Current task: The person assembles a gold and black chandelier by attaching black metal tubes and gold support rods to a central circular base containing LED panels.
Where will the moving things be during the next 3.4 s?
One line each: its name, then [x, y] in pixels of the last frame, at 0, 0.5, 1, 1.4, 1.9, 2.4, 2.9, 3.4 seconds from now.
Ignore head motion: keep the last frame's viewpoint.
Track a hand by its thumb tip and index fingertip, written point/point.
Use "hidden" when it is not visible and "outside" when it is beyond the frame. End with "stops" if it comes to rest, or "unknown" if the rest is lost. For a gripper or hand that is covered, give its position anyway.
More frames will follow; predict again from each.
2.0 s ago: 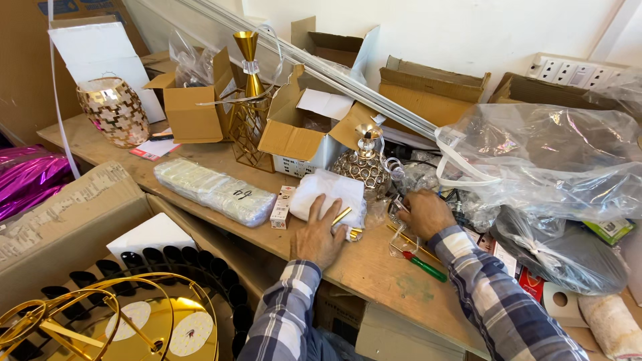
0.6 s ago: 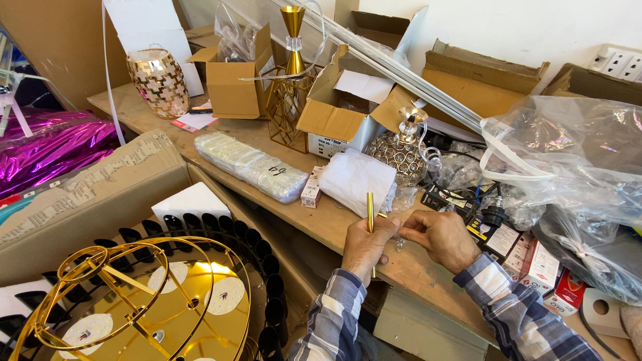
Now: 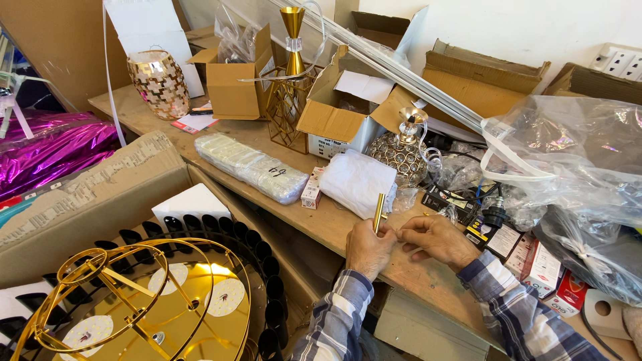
short gold metal tube: [378, 216] [374, 211] [374, 233] [376, 210] [383, 203] [383, 202] [385, 214] [379, 215]
small clear bag of screws: [395, 237] [390, 242] [394, 230] [397, 237] [400, 237] [400, 233] [408, 232] [407, 231]
right hand: [399, 236]/[396, 237] [399, 236]/[400, 231] [410, 223]/[406, 209] [404, 232]/[395, 231] [404, 232]/[393, 233] [406, 230]/[397, 231] [412, 231]/[409, 222] [417, 228]/[412, 221]

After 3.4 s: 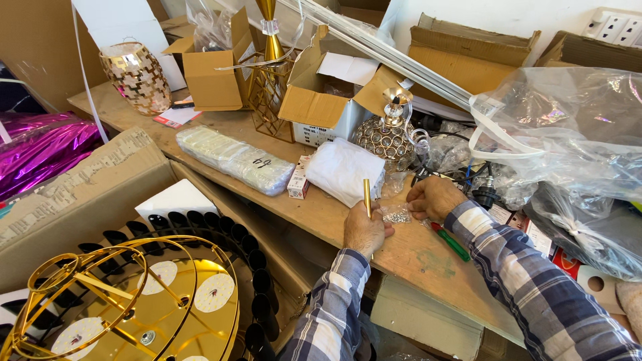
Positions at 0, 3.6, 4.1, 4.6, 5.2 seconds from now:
short gold metal tube: [367, 201] outside outside outside outside
right hand: [407, 211]/[402, 204] outside outside outside outside

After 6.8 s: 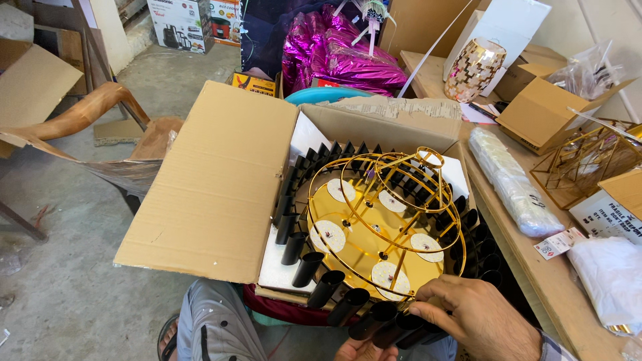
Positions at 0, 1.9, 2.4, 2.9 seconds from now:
short gold metal tube: [406, 311] hidden hidden [425, 332]
right hand: [411, 311]/[415, 307] [458, 282]/[447, 291] [422, 293]/[426, 292] [401, 300]/[401, 296]

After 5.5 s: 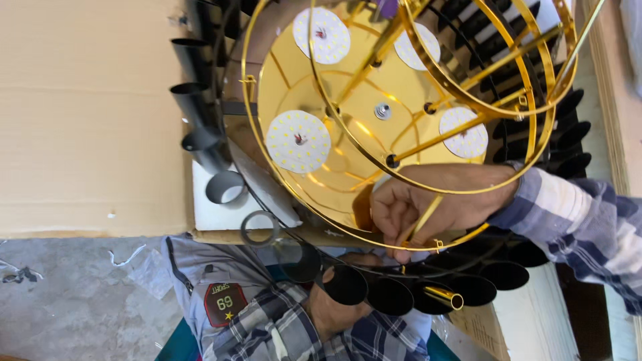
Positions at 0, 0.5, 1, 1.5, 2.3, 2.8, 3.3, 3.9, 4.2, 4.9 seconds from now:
right hand: [400, 263]/[395, 240] [406, 271]/[404, 249] [411, 265]/[407, 251] [415, 278]/[411, 245] [416, 279]/[408, 246] [411, 270]/[406, 242] [412, 271]/[397, 258] [406, 274]/[400, 266] [415, 276]/[397, 266] [407, 280]/[402, 263]

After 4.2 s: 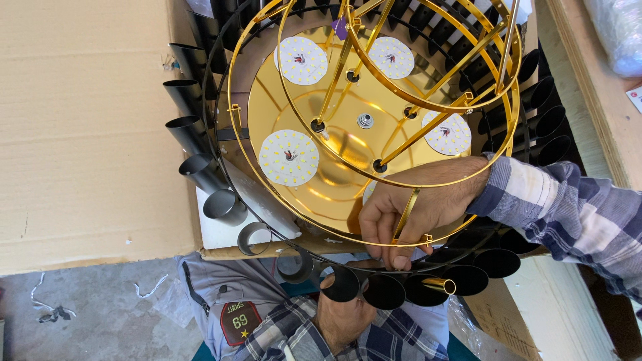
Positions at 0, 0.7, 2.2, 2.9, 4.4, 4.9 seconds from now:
left hand: [373, 280]/[379, 267] [381, 280]/[381, 269] [389, 281]/[386, 265] [388, 280]/[386, 265] [387, 277]/[389, 262] [373, 275]/[383, 259]
right hand: [400, 267]/[384, 260] [393, 272]/[388, 256] [373, 244]/[408, 250] [364, 241]/[404, 270] [385, 268]/[405, 264] [396, 216]/[417, 221]

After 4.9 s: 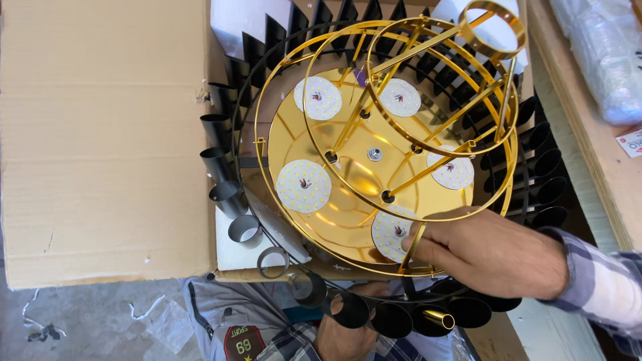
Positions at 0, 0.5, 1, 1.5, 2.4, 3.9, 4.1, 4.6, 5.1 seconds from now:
short gold metal tube: [438, 318] [440, 317] [427, 296] [449, 300] [436, 299] [441, 287] [440, 287] [440, 287] hidden
left hand: [380, 302]/[390, 286] [387, 344]/[386, 331] [383, 310]/[389, 294] [410, 314]/[403, 312] [394, 332]/[405, 290] [480, 281]/[414, 279] [493, 291]/[416, 256] [487, 307]/[408, 253] [551, 324]/[432, 247]
right hand: [406, 245]/[425, 251] [405, 339]/[411, 333] [389, 319]/[403, 289] [376, 315]/[392, 280] [381, 292]/[385, 265] [371, 278]/[368, 257] [368, 275]/[366, 257] stops

